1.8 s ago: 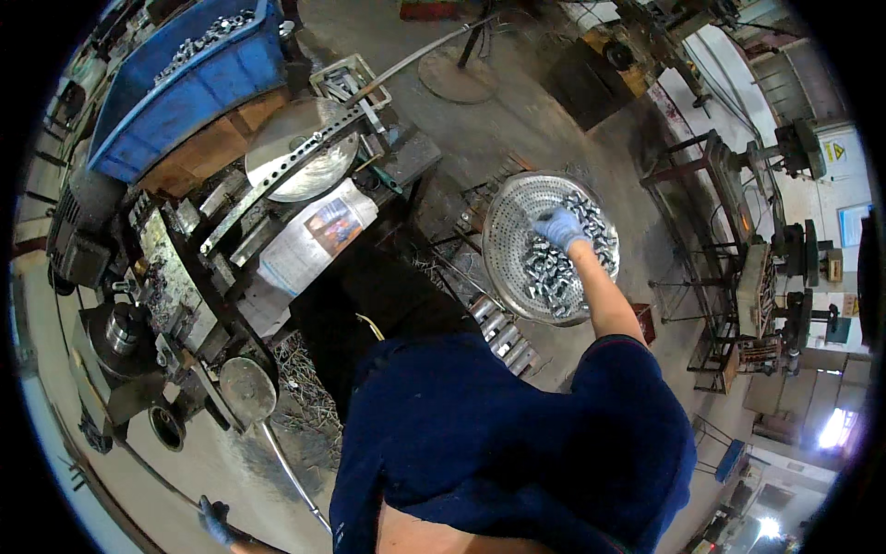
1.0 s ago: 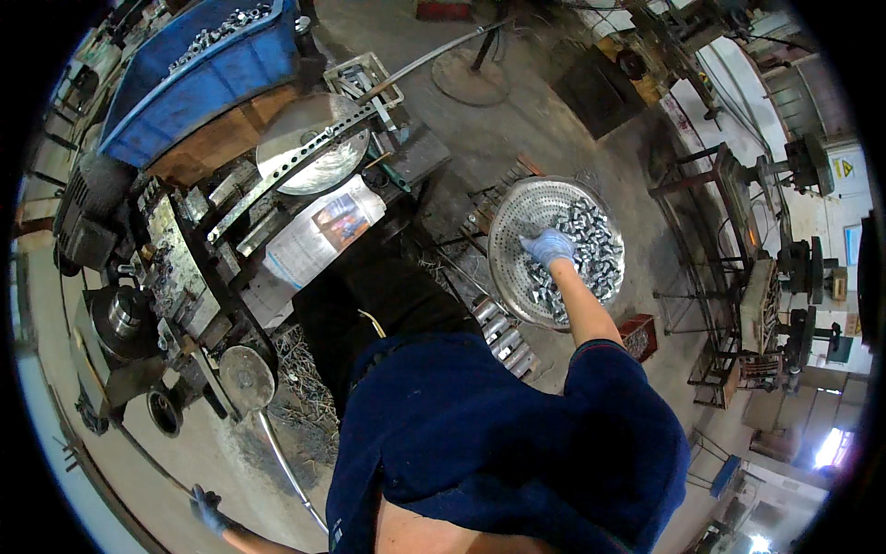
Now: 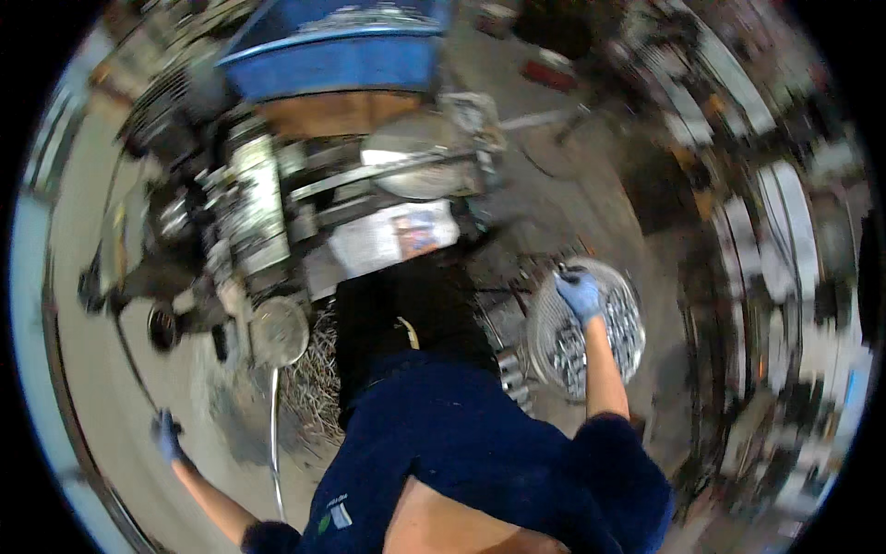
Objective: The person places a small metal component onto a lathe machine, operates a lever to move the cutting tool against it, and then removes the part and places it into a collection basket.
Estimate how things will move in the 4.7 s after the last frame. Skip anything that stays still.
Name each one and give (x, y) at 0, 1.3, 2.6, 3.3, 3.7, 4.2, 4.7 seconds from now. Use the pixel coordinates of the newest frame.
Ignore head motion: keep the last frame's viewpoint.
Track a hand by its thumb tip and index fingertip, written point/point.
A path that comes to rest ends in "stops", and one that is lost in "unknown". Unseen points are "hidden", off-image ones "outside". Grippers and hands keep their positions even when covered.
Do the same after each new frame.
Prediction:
long curved steel lever: (138, 381) (159, 392) (145, 408) stops
chrome lever with round hub: (274, 443) (274, 443) (274, 443) (274, 414) (274, 413) (275, 412) (274, 433)
steel feed lever with large disc: (533, 119) (533, 119) (538, 121) (567, 217) (562, 229) (547, 127) (537, 116)
small shiny metal fitting: (562, 271) (215, 184) (219, 198) stops
left hand: (164, 409)/(167, 417) (186, 443)/(183, 442) (225, 373)/(220, 368) (289, 402)/(283, 395) (289, 400)/(283, 397) (296, 402)/(289, 394) (221, 348)/(210, 342)
right hand: (552, 276)/(562, 276) (190, 221)/(202, 199) (511, 145)/(520, 122) (539, 208)/(556, 206) (534, 219)/(553, 214) (528, 127)/(545, 121) (508, 215)/(528, 193)

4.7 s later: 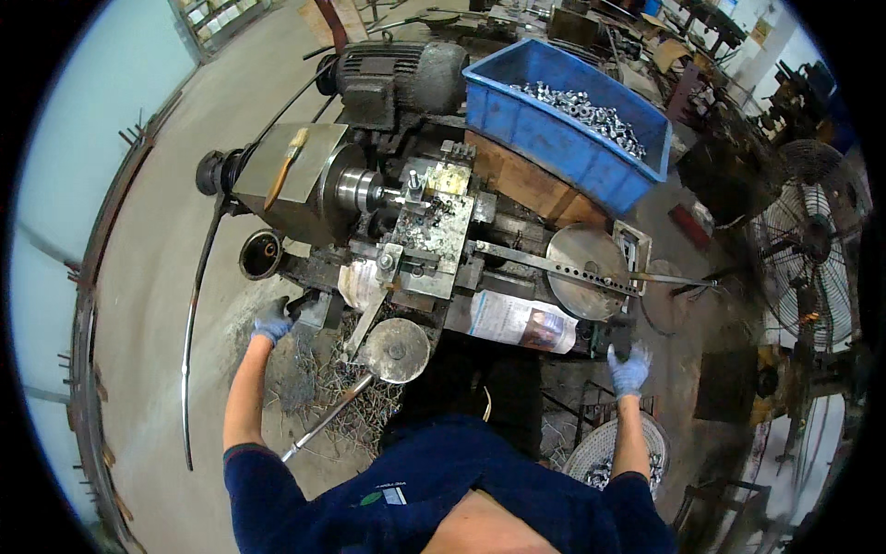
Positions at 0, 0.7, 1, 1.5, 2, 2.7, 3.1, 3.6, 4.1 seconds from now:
long curved steel lever: (192, 303) (192, 303) (192, 303) (212, 299) (217, 304) (202, 261) (206, 268) (213, 300) (220, 299)
small shiny metal fitting: (389, 194) (389, 194) (389, 194) (375, 187) (466, 139) hidden hidden hidden hidden
small shiny metal fitting: hidden hidden hidden hidden hidden hidden (598, 466) (613, 457) (589, 280)
left hand: (299, 311)/(290, 299) (318, 311)/(310, 306) (270, 314)/(269, 309) (219, 347)/(209, 348) (227, 329)/(225, 333) (215, 314)/(212, 318) (218, 315)/(214, 319) (222, 320)/(222, 323) (228, 323)/(228, 322)
right hand: (611, 349)/(636, 338) (614, 315)/(624, 310) (436, 223)/(455, 203) (373, 230)/(382, 206) (459, 146)/(481, 137) (626, 440)/(635, 439) (590, 465)/(606, 462) (608, 455)/(618, 455) (596, 294)/(585, 290)

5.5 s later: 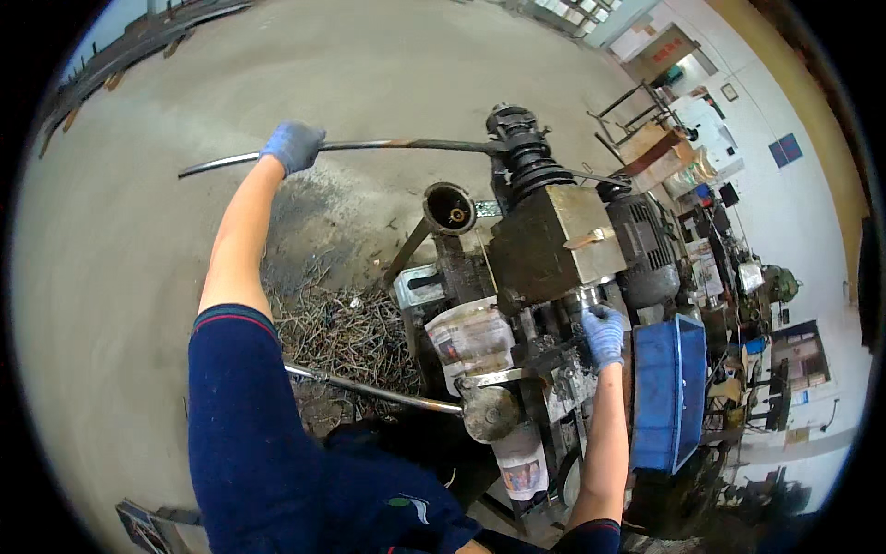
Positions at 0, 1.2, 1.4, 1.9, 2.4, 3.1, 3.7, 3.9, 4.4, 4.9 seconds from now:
long curved steel lever: (381, 144) (376, 160) (376, 160) (376, 160) (376, 160) (376, 160) (376, 160) (376, 160) (396, 158) (363, 159)
chrome lever with round hub: (368, 389) (368, 389) (368, 389) (385, 370) (392, 376) (374, 388) stops
steel feed lever with large disc: hidden (602, 519) (599, 520) outside outside (596, 524) stops
lathe tool carriage: (568, 377) (568, 377) (560, 362) (557, 348) (559, 348) (568, 363) (576, 373) stops
left hand: (311, 146)/(310, 145) (398, 272)/(396, 261) (379, 301)/(381, 288) (379, 382)/(385, 370) (381, 382)/(382, 370) (411, 335)/(401, 333) (407, 279)/(398, 265) (408, 274)/(404, 265) (387, 188)/(388, 176) (318, 172)/(303, 176)
right hand: (581, 310)/(585, 311) (585, 513)/(604, 509) (582, 512)/(599, 510) (534, 544)/(536, 552) (524, 540)/(526, 550) (572, 503)/(590, 509) (520, 524)/(524, 530) (556, 510)/(560, 514) (563, 342)/(583, 335) (566, 323)/(576, 321)

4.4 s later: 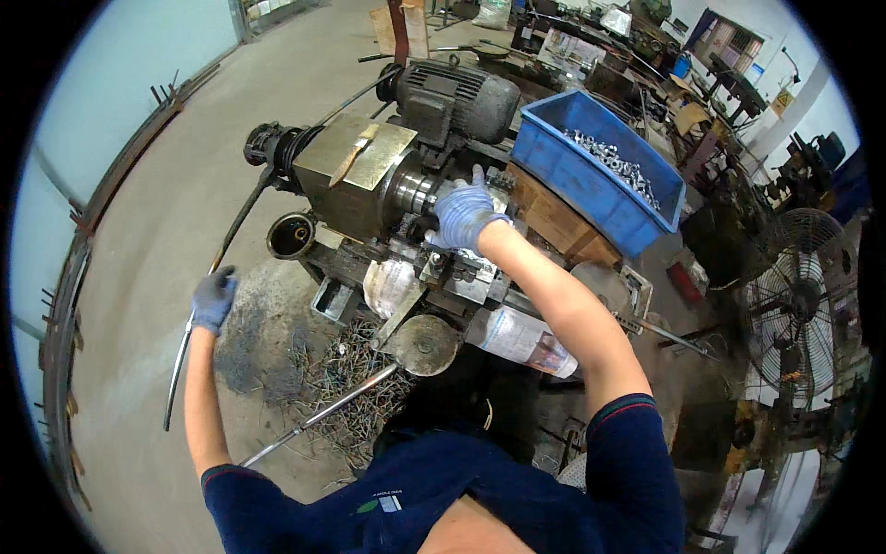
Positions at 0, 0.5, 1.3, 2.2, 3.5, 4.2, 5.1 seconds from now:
long curved steel lever: (217, 258) (213, 277) (239, 262) (230, 229) (232, 310) (232, 310) (234, 284)
small shiny metal fitting: hidden hidden hidden (586, 493) (525, 330) (478, 282) (437, 198)
left hand: (234, 278)/(231, 270) (199, 315)/(199, 326) (242, 295)/(238, 298) (228, 278)/(223, 282) (538, 344)/(541, 310) (465, 281)/(486, 267) (228, 340)/(220, 332)
right hand: (433, 237)/(450, 212) (413, 224)/(431, 210) (565, 155)/(585, 149) (581, 492)/(587, 496) (524, 370)/(533, 353) (476, 322)/(476, 309) (429, 229)/(441, 210)

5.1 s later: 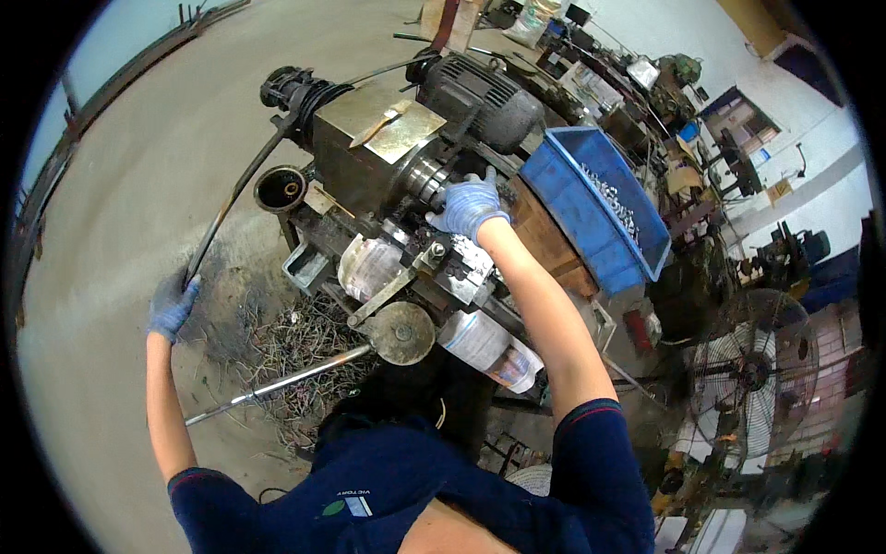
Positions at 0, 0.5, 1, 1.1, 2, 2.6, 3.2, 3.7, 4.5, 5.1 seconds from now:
long curved steel lever: (217, 222) (190, 184) (198, 204) (198, 204) (198, 204) (198, 204) (198, 204) (198, 204) (198, 204) (189, 210)
chrome lever with round hub: (280, 384) (280, 384) (280, 384) (280, 384) (280, 384) (312, 354) (309, 363) (295, 383) stops
steel feed lever with large disc: (630, 379) (630, 379) (630, 379) (630, 379) (621, 405) (586, 444) (625, 379) (632, 372) stops
lathe tool carriage: (461, 263) (461, 263) (461, 263) (461, 263) (446, 237) (468, 238) (472, 244) stops
short black switch lever: hidden hidden hidden (272, 264) (301, 255) (301, 255) (301, 255) (294, 252) (295, 258) hidden
left hand: (195, 280)/(187, 270) (151, 223)/(153, 215) (268, 251)/(264, 243) (285, 265)/(282, 257) (316, 359)/(316, 339) (321, 362)/(319, 349) (315, 372)/(315, 357) (282, 259)/(275, 240) (298, 264)/(288, 260) (172, 241)/(167, 246)
right hand: (433, 220)/(448, 205) (434, 215)/(452, 204) (551, 270)/(561, 262) (571, 297)/(581, 292) (603, 397)/(616, 397) (572, 421)/(579, 430) (614, 375)/(628, 371) (561, 401)/(575, 399) (540, 287)/(546, 276) (438, 211)/(456, 191)

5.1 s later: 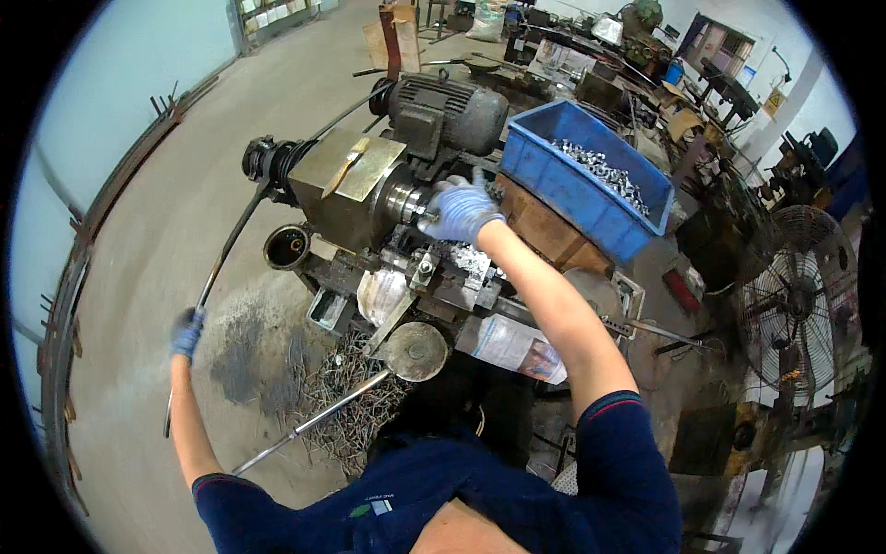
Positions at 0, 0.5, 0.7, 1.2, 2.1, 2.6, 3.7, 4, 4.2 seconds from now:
long curved steel lever: (210, 283) (236, 284) (243, 273) (243, 277) (239, 292) (235, 293) (232, 276) (233, 295) (230, 302)
small shiny metal fitting: (428, 211) (414, 209) (500, 157) hidden hidden hidden hidden hidden hidden
small shiny metal fitting: hidden hidden hidden hidden hidden hidden (587, 487) (627, 471) (647, 393)
left hand: (203, 312)/(201, 318) (232, 330)/(224, 331) (246, 303)/(243, 305) (243, 302)/(237, 304) (232, 323)/(225, 320) (229, 313)/(225, 312) (218, 315)/(217, 321) (231, 316)/(230, 320) (230, 321)/(229, 324)
right hand: (424, 229)/(440, 205) (414, 224)/(436, 209) (500, 159)/(521, 155) (635, 268)/(644, 264) (634, 345)/(656, 325) (632, 405)/(638, 408) (581, 485)/(593, 491) (635, 467)/(625, 467) (654, 398)/(647, 392)

